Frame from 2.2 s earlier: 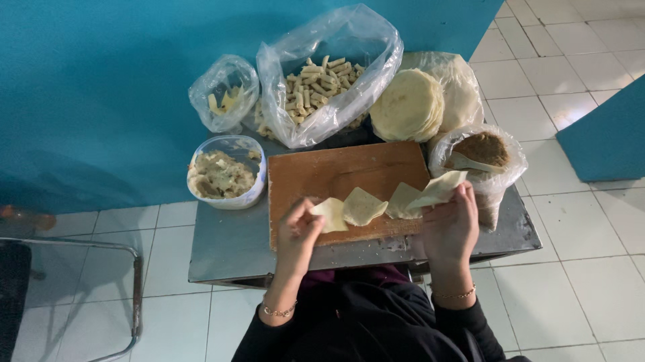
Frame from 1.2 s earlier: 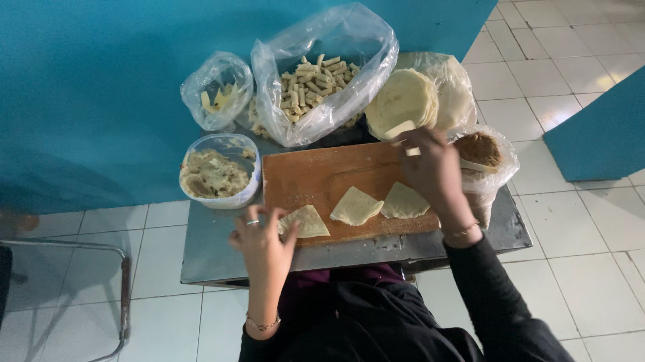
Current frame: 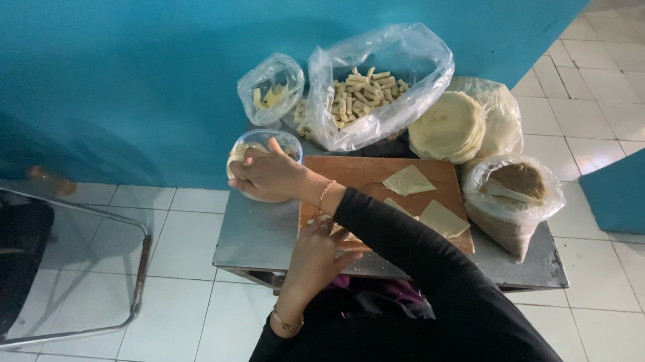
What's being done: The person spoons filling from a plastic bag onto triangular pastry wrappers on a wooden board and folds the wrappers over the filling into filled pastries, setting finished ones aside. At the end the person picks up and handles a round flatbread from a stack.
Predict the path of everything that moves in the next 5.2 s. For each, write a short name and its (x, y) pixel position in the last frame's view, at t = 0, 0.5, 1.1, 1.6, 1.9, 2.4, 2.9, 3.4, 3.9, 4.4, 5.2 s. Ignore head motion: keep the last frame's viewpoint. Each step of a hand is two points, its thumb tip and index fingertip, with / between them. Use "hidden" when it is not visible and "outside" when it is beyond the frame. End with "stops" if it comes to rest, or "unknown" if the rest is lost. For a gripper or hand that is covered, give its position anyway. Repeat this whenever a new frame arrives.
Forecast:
left hand: (358, 254)/(349, 230) (358, 259)/(350, 233) (337, 269)/(338, 236) (339, 272)/(339, 235) (341, 273)/(339, 235) (342, 273)/(339, 237) (341, 272)/(339, 235) (336, 280)/(339, 239) (340, 272)/(343, 237) (325, 213)/(328, 208) (320, 209)/(329, 211)
right hand: (234, 183)/(241, 174) (231, 176)/(238, 168) (299, 137)/(298, 132) (307, 129)/(304, 126) (308, 131)/(308, 130) (318, 130)/(313, 132) (323, 119)/(310, 126) (359, 202)/(350, 187) (364, 246)/(351, 207) (361, 230)/(351, 211) (384, 214)/(373, 192)

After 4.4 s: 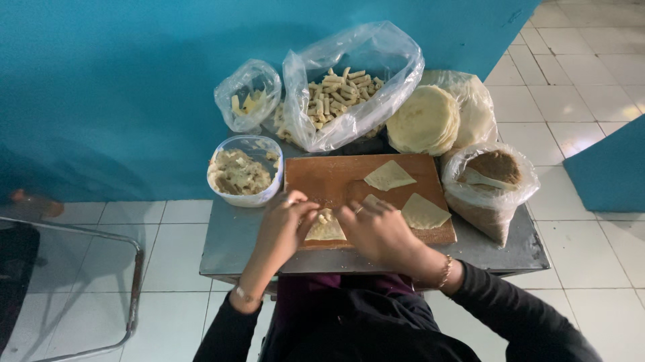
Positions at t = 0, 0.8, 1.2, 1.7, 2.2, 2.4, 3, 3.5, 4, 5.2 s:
left hand: (313, 214)/(316, 209) (308, 210)/(317, 212) (315, 209)/(314, 210) (294, 218)/(298, 212) (309, 257)/(315, 240) (312, 257)/(318, 240) (322, 253)/(319, 238) (378, 250)/(375, 228) (378, 247)/(375, 227) (374, 250)/(370, 231)
right hand: (349, 229)/(337, 211) (369, 210)/(356, 190) (371, 213)/(361, 190) (338, 255)/(325, 230) (323, 269)/(318, 240) (329, 268)/(319, 235) (362, 228)/(352, 193) (384, 240)/(369, 212) (379, 240)/(371, 212) (373, 257)/(364, 222)

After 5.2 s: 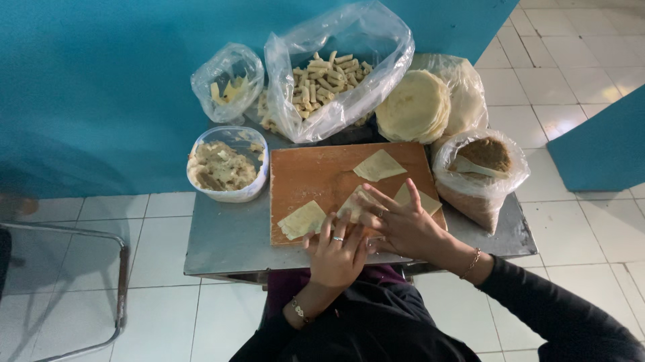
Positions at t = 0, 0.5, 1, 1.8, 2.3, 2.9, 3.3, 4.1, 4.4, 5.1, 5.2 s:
left hand: (364, 239)/(361, 221) (335, 249)/(333, 229) (320, 253)/(318, 235) (411, 250)/(406, 222) (409, 240)/(406, 215) (408, 241)/(405, 216) (407, 241)/(406, 215) (409, 242)/(407, 217) (410, 244)/(409, 214) (381, 192)/(376, 183) (380, 192)/(375, 182)
right hand: (364, 247)/(354, 212) (353, 248)/(343, 212) (324, 258)/(314, 221) (416, 220)/(405, 186) (429, 214)/(424, 191) (407, 237)/(398, 206) (410, 236)/(404, 197) (405, 239)/(396, 197) (419, 196)/(409, 164) (400, 173)/(390, 149) (399, 175)/(387, 152)

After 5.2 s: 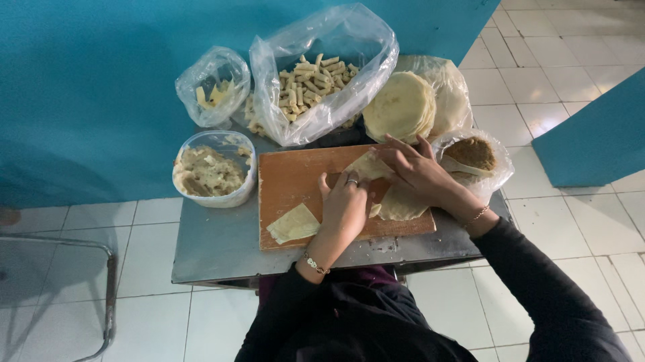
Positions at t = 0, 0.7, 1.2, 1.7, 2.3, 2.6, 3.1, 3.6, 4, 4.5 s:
left hand: (370, 193)/(365, 184) (368, 195)/(366, 185) (362, 196)/(365, 187) (361, 197)/(363, 186) (388, 270)/(378, 266) (391, 280)/(377, 276) (394, 278)/(380, 276) (393, 279)/(380, 273) (390, 280)/(380, 278) (393, 285)/(381, 281)
right hand: (388, 176)/(376, 154) (382, 183)/(376, 154) (375, 188)/(369, 165) (375, 193)/(369, 172) (304, 188)/(306, 168) (255, 212)/(249, 189) (272, 203)/(273, 183) (260, 222)/(270, 192) (269, 222)/(272, 194) (270, 173)/(259, 162)

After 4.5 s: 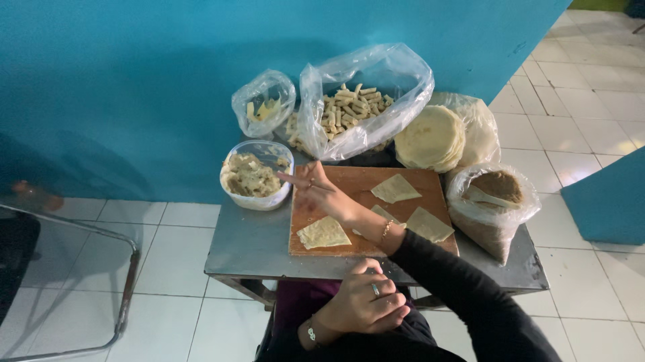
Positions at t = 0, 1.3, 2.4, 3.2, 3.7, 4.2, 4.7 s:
white plastic spoon: (491, 198) (491, 198) (491, 198) (491, 198) (489, 193) (513, 187) (467, 180)
left hand: (410, 308)/(398, 302) (409, 311)/(399, 305) (387, 302)/(379, 300) (354, 262)/(350, 263) (355, 262)/(351, 264) (355, 262)/(350, 264) (353, 254)/(350, 257)
right hand: (301, 186)/(292, 175) (290, 212)/(282, 190) (385, 216)/(381, 196) (500, 201)/(506, 198) (506, 192)/(507, 188) (541, 184)/(537, 190) (505, 171)/(494, 166)

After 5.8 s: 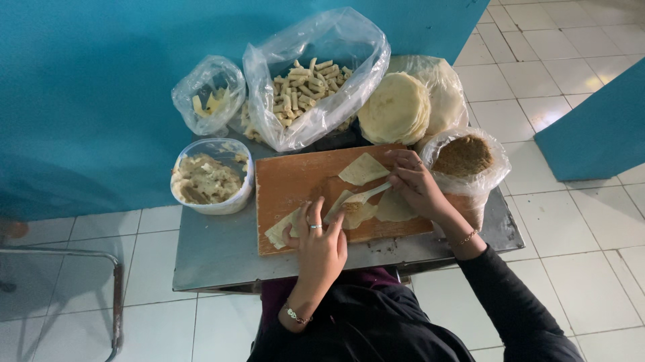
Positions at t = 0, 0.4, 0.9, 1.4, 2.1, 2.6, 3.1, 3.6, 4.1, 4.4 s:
white plastic spoon: (369, 193) (369, 193) (366, 190) (313, 213) (313, 220) (315, 220) (315, 220) (353, 204) (474, 159) (466, 154)
left hand: (339, 231)/(341, 211) (338, 234)/(343, 213) (324, 227)/(328, 211) (274, 247)/(286, 236) (275, 243)/(303, 229) (274, 246)/(296, 233) (273, 249)/(292, 232) (288, 236)/(285, 232) (285, 232)/(288, 229) (292, 237)/(301, 232)
right hand: (391, 179)/(390, 182) (390, 179)/(388, 182) (391, 175)/(391, 176) (340, 204)/(341, 204) (340, 218)/(340, 215) (344, 219)/(343, 216) (345, 220)/(344, 217) (384, 203)/(381, 197) (496, 166)/(499, 173) (482, 153)/(486, 156)

